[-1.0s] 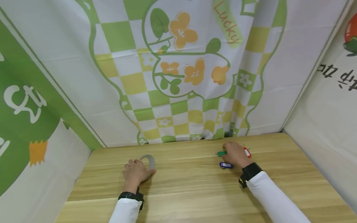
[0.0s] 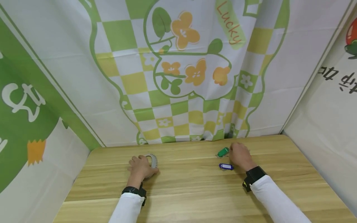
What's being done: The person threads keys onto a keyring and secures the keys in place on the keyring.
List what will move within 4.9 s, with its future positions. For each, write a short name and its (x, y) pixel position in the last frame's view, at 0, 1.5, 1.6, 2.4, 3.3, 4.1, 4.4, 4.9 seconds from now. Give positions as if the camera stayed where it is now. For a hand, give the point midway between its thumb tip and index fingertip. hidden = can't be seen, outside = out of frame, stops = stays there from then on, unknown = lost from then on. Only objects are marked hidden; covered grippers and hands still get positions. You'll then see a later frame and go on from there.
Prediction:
perforated metal keyring plate with yellow handle: (151, 162) (180, 153) (181, 153) (179, 152) (174, 148) (174, 149) stops
key with green tag: (223, 152) (204, 150) (200, 152) (201, 154) (197, 154) (194, 154) (193, 155) (191, 156)
left hand: (146, 163) (173, 150) (175, 151) (174, 150) (171, 146) stops
right hand: (225, 150) (201, 141) (198, 143) (198, 144) (193, 146) (192, 146) (190, 147) (187, 148)

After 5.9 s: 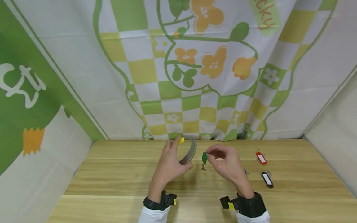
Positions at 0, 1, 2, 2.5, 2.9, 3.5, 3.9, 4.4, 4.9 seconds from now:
perforated metal keyring plate with yellow handle: (189, 151) (189, 151) (193, 154) (195, 156) (195, 158) (195, 161) (196, 162) (195, 160) (196, 163)
key with green tag: (205, 159) (210, 152) (208, 160) (206, 163) (205, 158) (205, 163) (205, 161) (205, 158) (206, 163)
left hand: (182, 148) (182, 148) (186, 151) (188, 154) (187, 157) (187, 159) (188, 160) (188, 158) (188, 161)
right hand: (201, 154) (206, 146) (203, 149) (201, 151) (200, 153) stops

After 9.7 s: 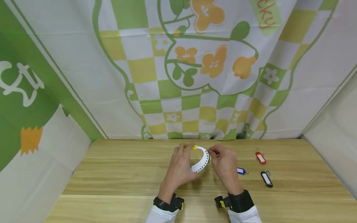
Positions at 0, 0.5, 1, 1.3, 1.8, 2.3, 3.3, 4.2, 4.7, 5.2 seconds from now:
perforated metal keyring plate with yellow handle: (200, 159) (197, 161) (197, 163) (197, 163) (197, 163) (197, 164) (197, 162) (196, 165) stops
key with green tag: (210, 159) (207, 162) (207, 164) stops
left hand: (192, 157) (189, 159) (188, 162) (188, 161) (187, 162) (191, 163) (193, 161) (192, 164) stops
right hand: (203, 149) (201, 153) (200, 155) (199, 155) (199, 154) (199, 154) (201, 154) (199, 156) stops

